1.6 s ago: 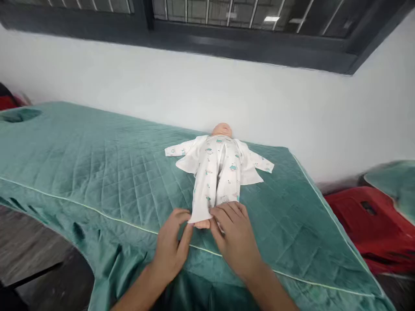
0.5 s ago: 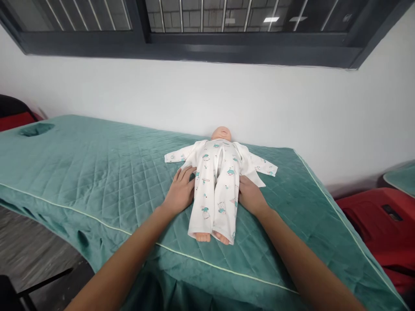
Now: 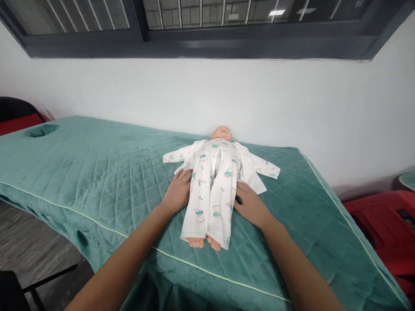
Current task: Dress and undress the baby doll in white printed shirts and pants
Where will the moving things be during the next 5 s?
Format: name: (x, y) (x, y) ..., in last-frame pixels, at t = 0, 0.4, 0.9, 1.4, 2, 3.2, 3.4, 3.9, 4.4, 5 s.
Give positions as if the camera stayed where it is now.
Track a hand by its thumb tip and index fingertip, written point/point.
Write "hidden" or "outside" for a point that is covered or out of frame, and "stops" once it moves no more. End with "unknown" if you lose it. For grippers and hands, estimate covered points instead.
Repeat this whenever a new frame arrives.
white printed baby shirt: (219, 151) (219, 151) (219, 151) (219, 151) (218, 156) (211, 155) (211, 155) (215, 165) (218, 167) (219, 167)
white printed baby pants: (213, 194) (212, 195) (212, 193) (211, 195) (209, 204) stops
left hand: (196, 186)/(201, 182) (192, 194)/(199, 186) (202, 190)/(210, 183) (196, 196)/(204, 193) (179, 172)/(172, 168) (181, 154)/(183, 157) (211, 176)/(209, 182) (196, 144)/(200, 143) (215, 139)/(215, 142) (218, 136)/(219, 137)
right hand: (233, 196)/(227, 196) (232, 195)/(225, 196) (230, 197)/(220, 194) (232, 200)/(226, 203) (254, 182)/(258, 184) (223, 176)/(216, 170) (220, 168)/(217, 171) (220, 139)/(225, 143) (223, 142)/(226, 145) (225, 139)/(225, 141)

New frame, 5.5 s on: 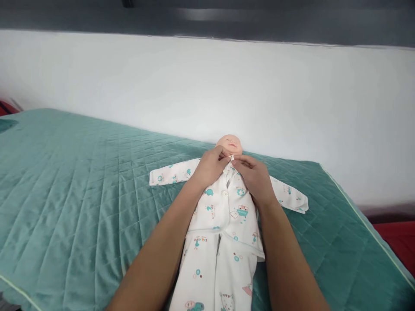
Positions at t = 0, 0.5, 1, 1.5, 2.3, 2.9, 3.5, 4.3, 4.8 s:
left hand: (229, 158)/(231, 159) (229, 158)/(235, 156) (224, 161)/(235, 156) (225, 158)/(233, 160) (227, 176)/(225, 179) (229, 178)/(228, 179) (234, 182)/(232, 177) (222, 186)/(223, 186) (225, 207)/(221, 203)
right hand: (232, 161)/(232, 158) (227, 166)/(230, 159) (228, 166)/(232, 160) (228, 167)/(232, 165) (236, 182)/(235, 185) (230, 182)/(230, 179) (224, 191)/(228, 182) (218, 203)/(231, 199) (231, 206)/(233, 213)

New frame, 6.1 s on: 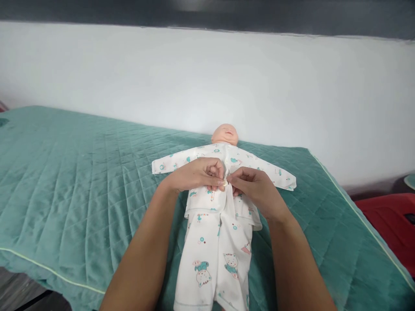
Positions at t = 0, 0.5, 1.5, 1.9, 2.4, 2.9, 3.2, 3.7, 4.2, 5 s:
left hand: (227, 184)/(223, 180) (225, 184)/(222, 179) (227, 185)/(226, 178) (225, 186)/(225, 179) (223, 161)/(222, 165) (225, 159)/(228, 160) (225, 159)/(228, 161) (227, 152)/(232, 144) (226, 152)/(229, 142) (187, 166)/(186, 151)
right hand: (227, 176)/(230, 184) (225, 177)/(230, 186) (226, 172)/(230, 184) (227, 170)/(231, 181) (251, 159)/(248, 165) (233, 167)/(228, 167) (233, 167)/(225, 164) (230, 162)/(231, 149) (229, 152)/(220, 148) (263, 176)/(265, 162)

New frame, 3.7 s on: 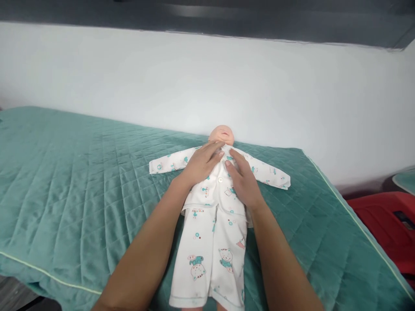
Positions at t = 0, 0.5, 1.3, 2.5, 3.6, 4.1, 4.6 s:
white printed baby pants: (213, 250) (213, 250) (213, 250) (213, 250) (210, 273) (211, 255) (210, 257)
left hand: (223, 152)/(228, 144) (222, 152)/(225, 143) (184, 166)/(183, 151) unknown
right hand: (226, 161)/(227, 149) (225, 152)/(216, 148) (258, 175)/(260, 162) (275, 211)/(284, 198) outside outside outside

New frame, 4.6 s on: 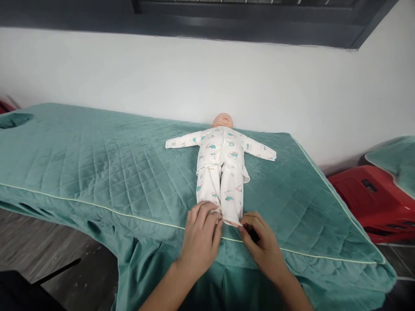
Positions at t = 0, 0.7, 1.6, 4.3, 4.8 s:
white printed baby pants: (220, 189) (219, 188) (219, 188) (222, 178) (222, 178)
bundle of cream printed clothes: hidden hidden hidden outside (12, 303)
left hand: (217, 222)/(222, 219) (195, 221)/(199, 219) (203, 218)/(201, 211) (41, 228)/(34, 227) unknown
right hand: (241, 225)/(239, 227) (220, 215)/(214, 216) (219, 214)/(217, 219) unknown

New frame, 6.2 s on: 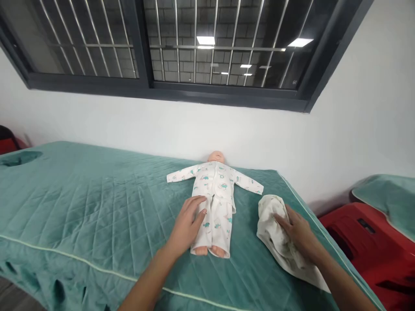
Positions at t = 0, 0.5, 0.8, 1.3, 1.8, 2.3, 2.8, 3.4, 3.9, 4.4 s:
bundle of cream printed clothes: (251, 242) (285, 231) stops
left hand: (205, 208)/(209, 197) (215, 162)/(218, 160) (215, 162)/(219, 161) (214, 163)/(220, 161) (215, 164)/(218, 166) (215, 169)/(217, 169) (216, 172)/(218, 172) (213, 178)/(216, 181) stops

